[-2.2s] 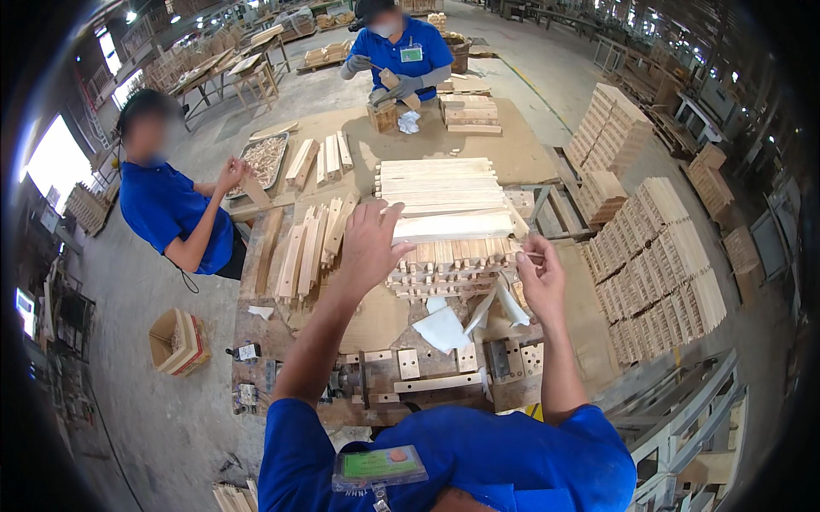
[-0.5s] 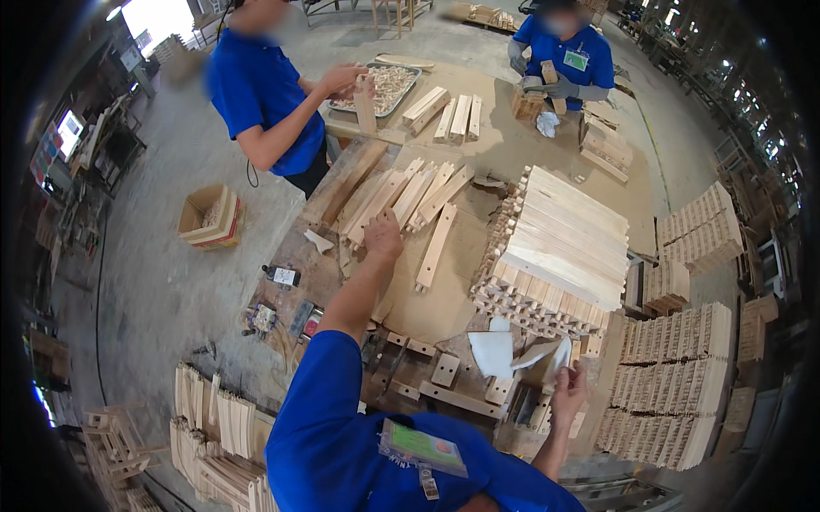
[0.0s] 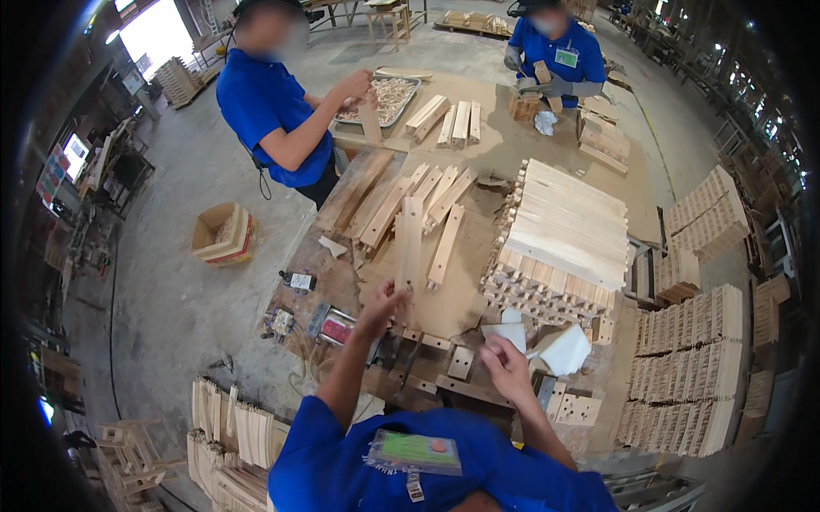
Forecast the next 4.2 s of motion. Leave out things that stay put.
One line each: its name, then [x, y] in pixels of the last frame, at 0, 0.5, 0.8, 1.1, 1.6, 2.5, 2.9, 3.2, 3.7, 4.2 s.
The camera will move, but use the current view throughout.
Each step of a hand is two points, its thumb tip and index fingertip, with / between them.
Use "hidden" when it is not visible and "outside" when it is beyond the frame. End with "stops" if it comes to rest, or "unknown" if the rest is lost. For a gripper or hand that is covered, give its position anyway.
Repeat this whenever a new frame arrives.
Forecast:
bunch of pale wooden slats: [409, 246] [419, 333] [424, 348] [420, 360] [427, 364] [379, 370] [385, 361] [389, 359] [403, 359] [412, 360]
left hand: [410, 291]/[409, 284] [417, 348]/[413, 332] [424, 353]/[423, 333] [434, 365]/[429, 333] [436, 358]/[430, 334] [408, 329]/[416, 316] [414, 332]/[409, 314] [417, 332]/[411, 310] [432, 324]/[422, 309] [429, 319]/[417, 307]
right hand: [486, 351]/[488, 338] [421, 340]/[427, 320] [428, 351]/[432, 325] [433, 354]/[431, 333] [443, 347]/[447, 332] [448, 372]/[434, 345] [434, 352]/[429, 324] [435, 346]/[430, 316] [446, 362]/[444, 324] [456, 356]/[457, 324]

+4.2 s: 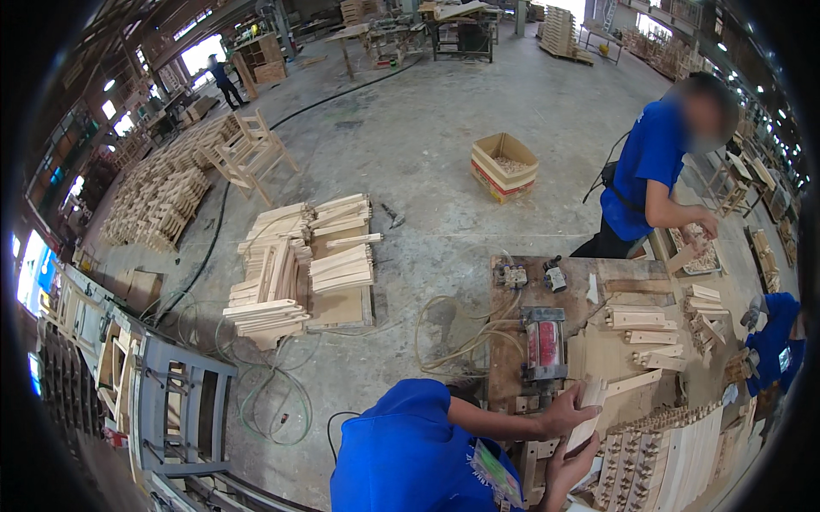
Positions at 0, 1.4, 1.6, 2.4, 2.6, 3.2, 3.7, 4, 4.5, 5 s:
bunch of pale wooden slats: [584, 417] [555, 449] [553, 447] [540, 458] [541, 458] [539, 460] [538, 463] [537, 463] [537, 464] [552, 460]
left hand: [599, 408]/[597, 392] [572, 372]/[570, 364] [568, 367]/[566, 360] [492, 292]/[490, 287] [493, 272]/[482, 263] [509, 267]/[500, 263] [502, 259]/[496, 263] stops
right hand: [567, 443]/[594, 430] [540, 470]/[568, 459] [536, 467]/[564, 456] [532, 475]/[552, 467] [531, 476]/[551, 469] [529, 479]/[551, 469] [527, 482]/[551, 470] [525, 480]/[551, 470] [528, 482]/[550, 470] [538, 482]/[561, 470]

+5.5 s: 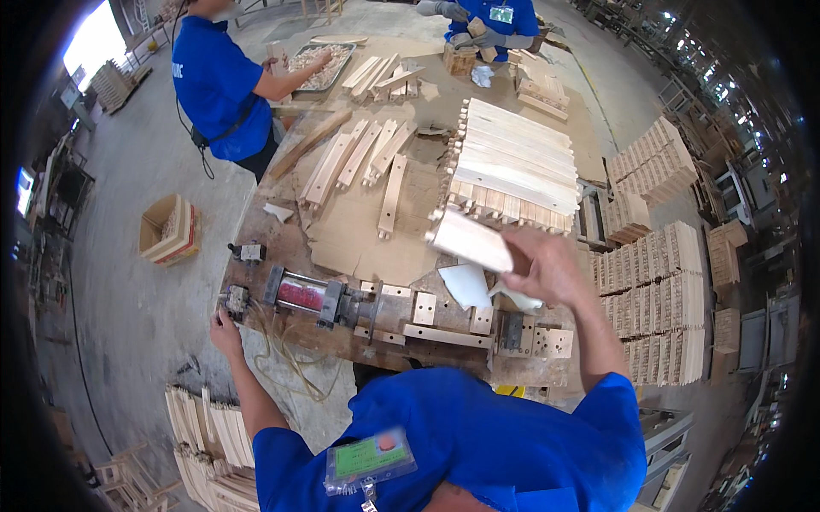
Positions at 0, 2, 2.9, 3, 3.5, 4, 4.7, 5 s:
bunch of pale wooden slats: [480, 244] [520, 213] [512, 207] [513, 206] stops
left hand: [218, 298]/[222, 303] [469, 221]/[477, 180] [458, 207]/[448, 170] [458, 209]/[449, 170] [443, 161]/[431, 144] [439, 144]/[446, 139] [428, 140]/[450, 142] [431, 145]/[446, 139]
right hand: [506, 276]/[503, 238] [557, 243]/[575, 240] [548, 236]/[573, 225] [546, 235]/[577, 219] [533, 229]/[580, 213] stops

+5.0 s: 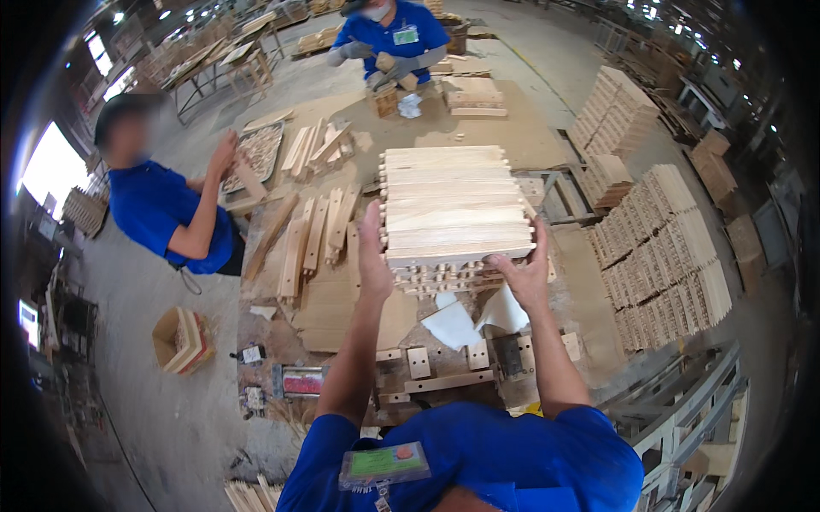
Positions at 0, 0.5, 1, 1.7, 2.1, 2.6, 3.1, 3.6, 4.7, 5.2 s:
bunch of pale wooden slats: [338, 221] [338, 221] [338, 221] [341, 216] [337, 220] [357, 312] [356, 354] [371, 354] [369, 359] [367, 351]
left hand: [356, 223]/[376, 203] [356, 220]/[382, 203] [365, 175]/[389, 164] [346, 249]/[322, 233] [341, 250]/[320, 237] [363, 365]/[381, 345] [366, 374]/[378, 372] [357, 352]/[357, 345] [354, 346]/[364, 335] [358, 338]/[358, 327]
right hand: [489, 256]/[534, 216] [489, 255]/[528, 214] [538, 197]/[530, 187] [526, 331]/[527, 324] [502, 358]/[504, 346] [384, 329]/[378, 325] [361, 360]/[357, 350] [374, 354]/[373, 335] [392, 369]/[373, 375] [389, 364]/[379, 333]

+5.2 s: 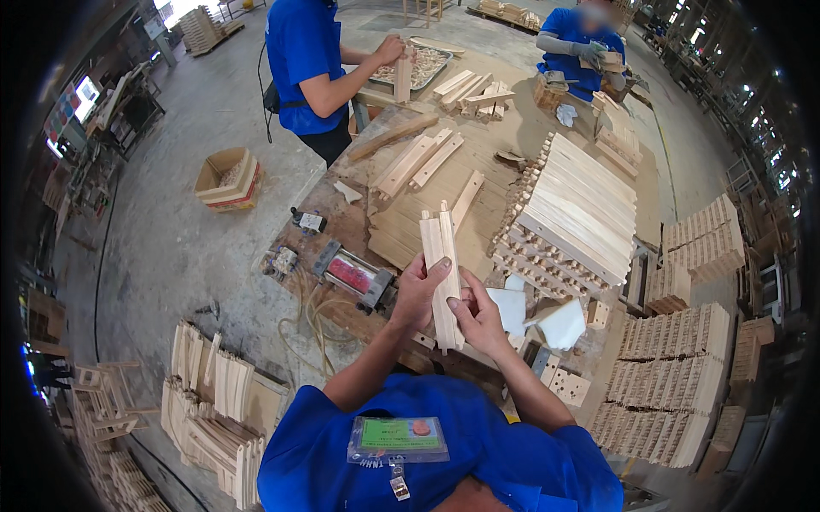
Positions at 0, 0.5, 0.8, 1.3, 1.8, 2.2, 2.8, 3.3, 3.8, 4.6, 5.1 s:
bunch of pale wooden slats: [442, 279] [449, 279] [467, 280] [495, 305] [497, 319] [496, 321] [481, 323] [482, 328] [474, 333] stops
left hand: [446, 262]/[447, 254] [454, 264]/[450, 256] [474, 286]/[465, 281] [258, 396]/[397, 394] [244, 463]/outside [224, 447]/outside [259, 401]/[404, 457] [331, 248]/[356, 241] [268, 285]/[264, 287] [279, 258]/[273, 264] [276, 261]/[271, 271]
right hand: [452, 302]/[460, 271] [457, 308]/[468, 267] [462, 317]/[475, 288] [495, 330]/[505, 296] [495, 338]/[500, 307] [499, 339]/[500, 309] [490, 340]/[487, 311] [500, 351]/[498, 323] [491, 355]/[493, 327] stops

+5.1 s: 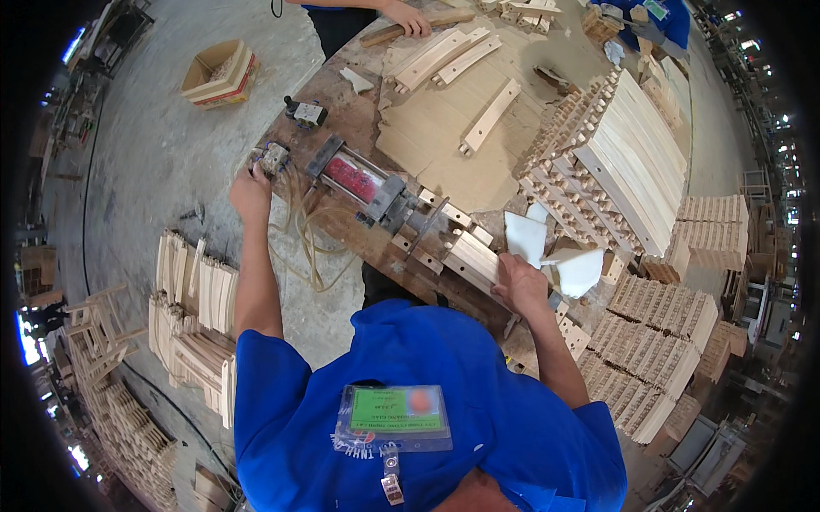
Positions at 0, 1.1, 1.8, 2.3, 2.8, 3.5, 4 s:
bunch of pale wooden slats: [480, 266] [482, 264] [487, 194] [470, 187] [492, 181] [499, 168] [669, 188]
left hand: [258, 162]/[252, 173] [251, 159]/[255, 171] [405, 190]/[411, 177] [475, 205]/[462, 173] [482, 214]/[462, 160] [489, 225]/[473, 162] [475, 203]/[478, 171]
right hand: [493, 291]/[504, 260] [497, 289]/[505, 261] [489, 193]/[490, 188] [481, 173]/[467, 174] [516, 178]/[484, 163] [503, 193]/[494, 154] [672, 191]/[676, 186]

